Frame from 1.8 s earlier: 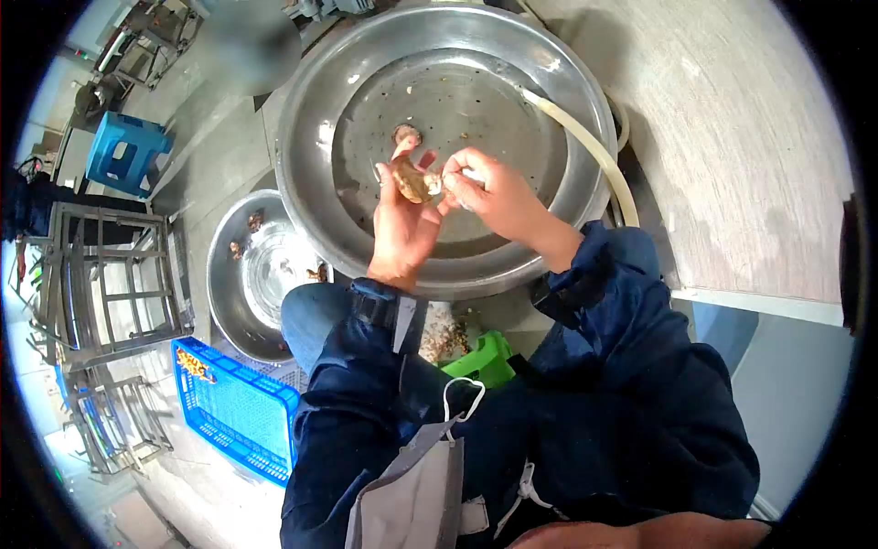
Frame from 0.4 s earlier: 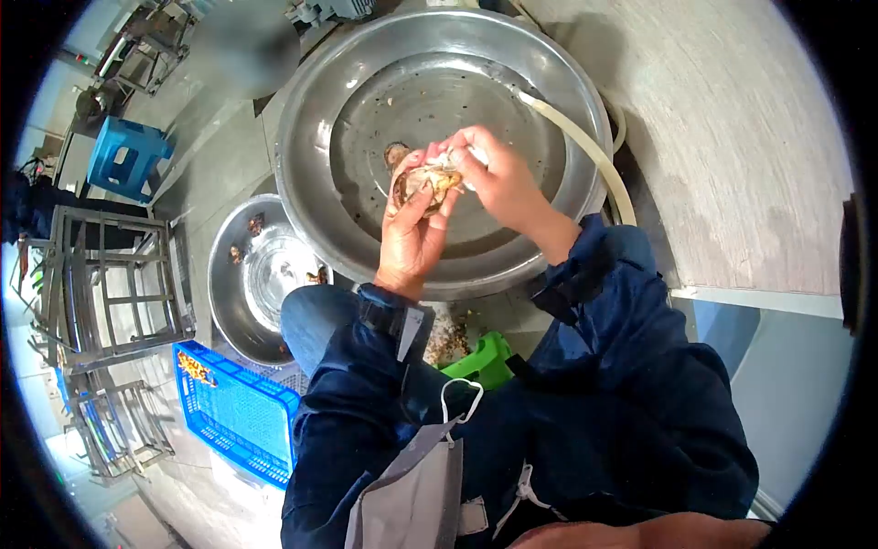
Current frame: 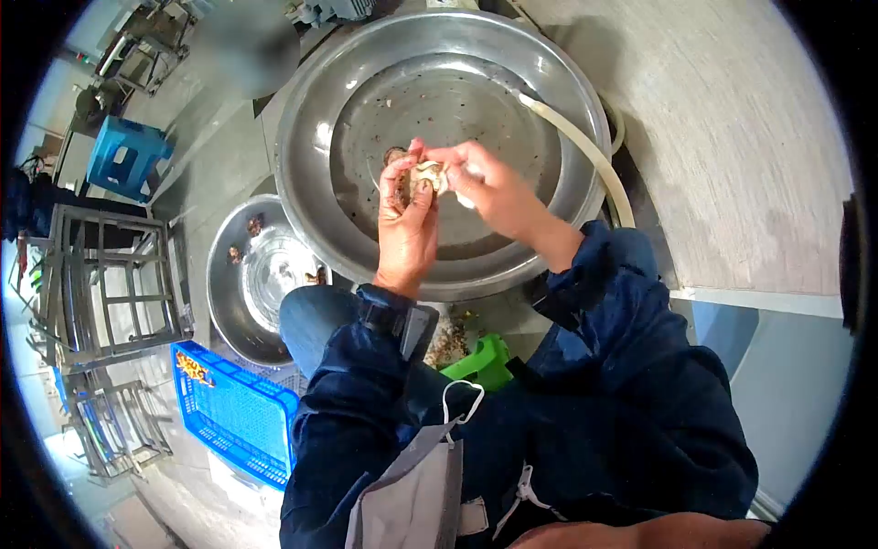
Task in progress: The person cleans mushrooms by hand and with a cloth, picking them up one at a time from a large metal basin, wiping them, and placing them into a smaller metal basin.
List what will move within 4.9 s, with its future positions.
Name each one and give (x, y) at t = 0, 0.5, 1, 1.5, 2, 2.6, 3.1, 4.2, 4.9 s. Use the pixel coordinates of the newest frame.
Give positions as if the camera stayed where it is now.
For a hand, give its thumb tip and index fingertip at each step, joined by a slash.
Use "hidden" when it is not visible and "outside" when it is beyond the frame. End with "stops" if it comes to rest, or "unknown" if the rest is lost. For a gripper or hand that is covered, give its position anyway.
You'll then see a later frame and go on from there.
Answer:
white cloth: (466, 189) (537, 131) (552, 119) (544, 129) (499, 131) (444, 173) hidden (464, 207) (463, 166)
tan mushroom: (427, 178) (389, 209) (411, 208) (433, 207) (433, 166) (437, 204) (427, 221) hidden (434, 198)
left hand: (430, 187)/(415, 162) (391, 194)/(388, 190) (434, 196)/(438, 183) (438, 187)/(436, 181) (403, 163)/(425, 160) (398, 181)/(448, 202) (389, 197)/(424, 193) (442, 221)/(434, 204) (428, 205)/(435, 175)
right hand: (455, 164)/(445, 158) (525, 126)/(522, 110) (542, 115)/(536, 97) (537, 123)/(528, 115) (496, 130)/(484, 123) (453, 162)/(443, 158) (434, 198)/(432, 192) (468, 214)/(466, 208) (464, 171)/(459, 162)

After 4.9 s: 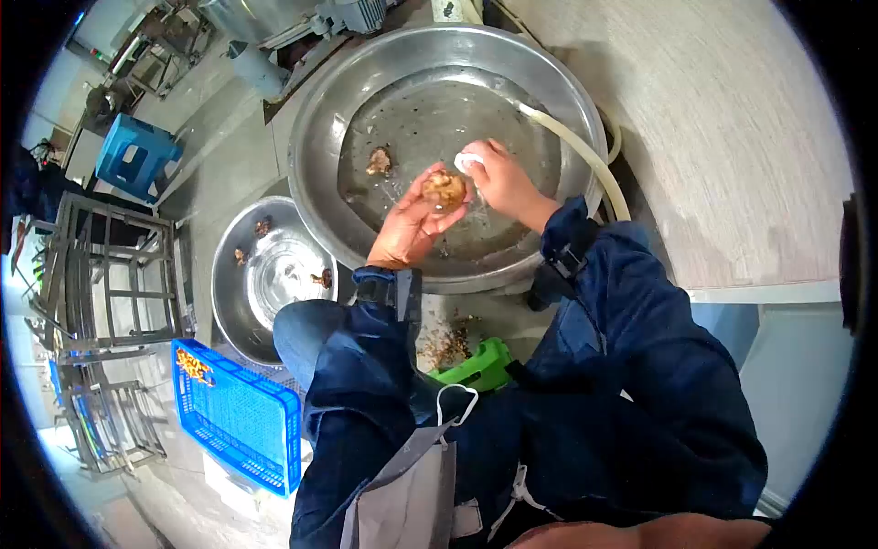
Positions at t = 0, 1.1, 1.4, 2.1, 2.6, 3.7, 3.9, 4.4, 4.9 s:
white cloth: (468, 162) (433, 171) (475, 167) (461, 177) (515, 145) (427, 195) (449, 152) (427, 187) (439, 183)
tan mushroom: (442, 189) (415, 182) (333, 171) hidden hidden hidden hidden (309, 287) (309, 287)
brown mushroom: (379, 162) (379, 162) (379, 162) (368, 146) (404, 198) (456, 193) (470, 191) (462, 196) (454, 200)
left hand: (436, 195)/(443, 170) (421, 176)/(418, 156) (325, 181)/(312, 168) (378, 151)/(372, 137) (416, 185)/(409, 176) (464, 198)/(466, 177) (472, 198)/(466, 176) (458, 201)/(449, 172) (456, 215)/(449, 191)
right hand: (469, 166)/(465, 158) (445, 174)/(441, 162) (474, 160)/(475, 148) (478, 171)/(471, 163) (523, 143)/(519, 137) (435, 189)/(430, 181) (438, 156)/(434, 145) (434, 176)/(425, 170) (436, 164)/(428, 159)

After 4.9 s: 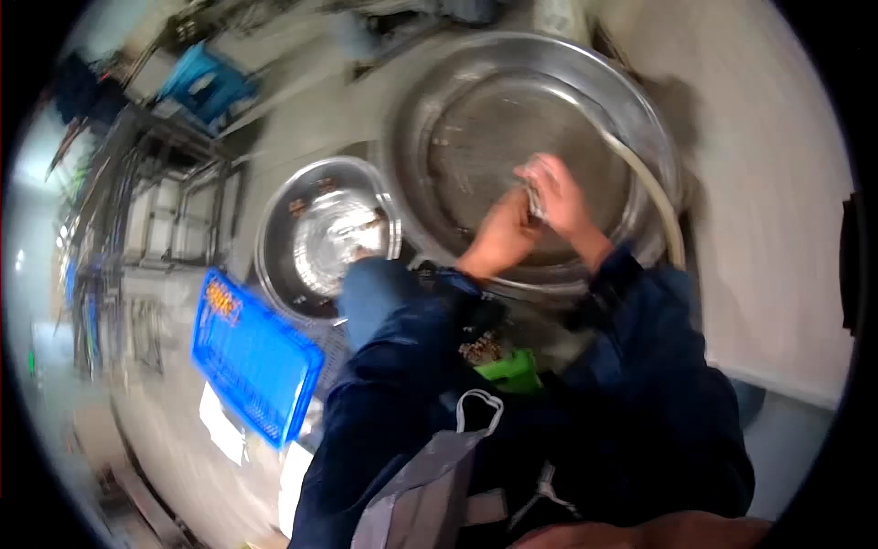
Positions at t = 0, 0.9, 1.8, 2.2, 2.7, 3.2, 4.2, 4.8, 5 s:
white cloth: (532, 192) (551, 172) (542, 175) (545, 171) (549, 167) (552, 199) (555, 231) (531, 207) (520, 190)
brown mushroom: (530, 209) (522, 187) (517, 193) (518, 202) (516, 196) (517, 183) (448, 187) (475, 191) (499, 209)
left hand: (539, 226)/(537, 201) (546, 203)/(545, 174) (541, 198)/(540, 177) (537, 206)/(535, 188) (539, 198)/(535, 181) (536, 181)/(533, 168) (441, 175)/(449, 170) (449, 169)/(477, 166) (477, 175)/(506, 180)
right hand: (534, 173)/(526, 166) (551, 163)/(543, 158) (552, 166)/(536, 155) (552, 169)/(532, 147) (553, 168)/(534, 143) (553, 161)/(536, 137) (560, 243)/(553, 224) (530, 219)/(534, 213) (522, 199)/(524, 190)

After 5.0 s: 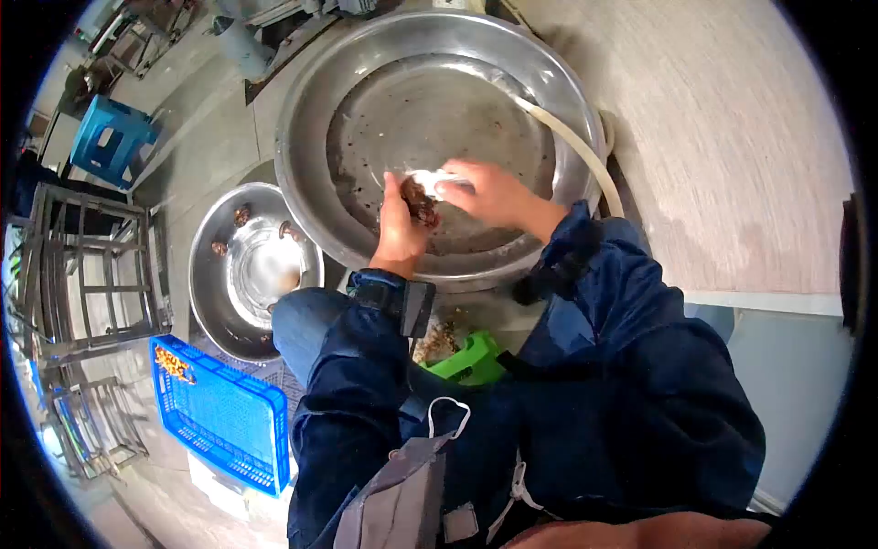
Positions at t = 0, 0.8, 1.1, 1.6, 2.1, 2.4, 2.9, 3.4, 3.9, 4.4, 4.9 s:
white cloth: (436, 181) (448, 192) (432, 182) (447, 176) (451, 175) (448, 173) (444, 174) (463, 136) (460, 137) (471, 142) (442, 192)
brown mushroom: (418, 203) (422, 171) (421, 167) (419, 165) (436, 167) (433, 165) (430, 167) (439, 171) (452, 181) (437, 172) (438, 164)
left hand: (388, 175)/(419, 172) (387, 159)/(420, 148) (391, 156)/(423, 145) (386, 152)/(418, 140) (406, 152)/(435, 142) (400, 150)/(432, 140) (397, 152)/(433, 141) (406, 153)/(439, 146) (417, 152)/(451, 148) (407, 153)/(437, 145) (409, 151)/(429, 136)
right hand: (440, 191)/(441, 180) (457, 190)/(443, 177) (448, 187)/(431, 175) (446, 183)/(435, 167) (450, 178)/(443, 166) (448, 179)/(444, 166) (450, 180)/(447, 164) (463, 150)/(460, 135) (463, 147)/(459, 136) (466, 148)/(460, 136) (450, 196)/(444, 190)

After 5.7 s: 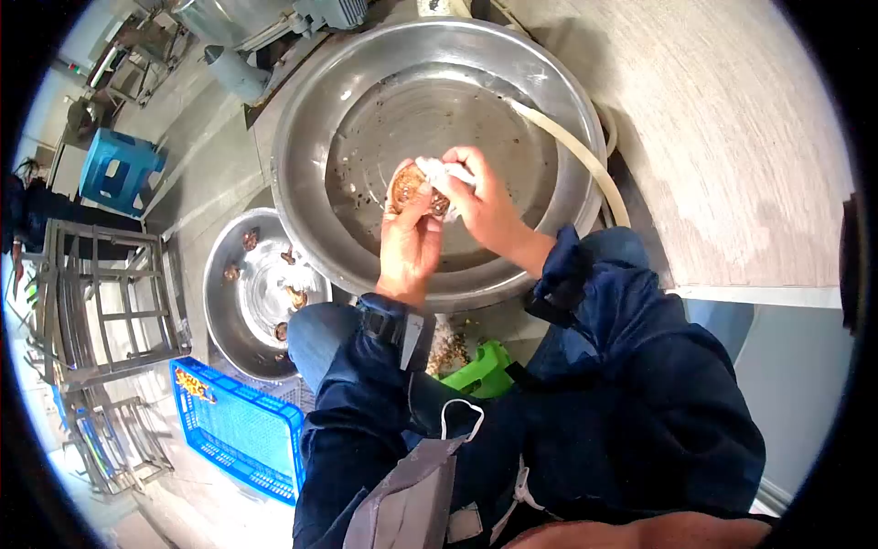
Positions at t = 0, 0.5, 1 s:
left hand: (424, 188)/(408, 164) (414, 189)/(401, 183) (417, 192)/(413, 174)

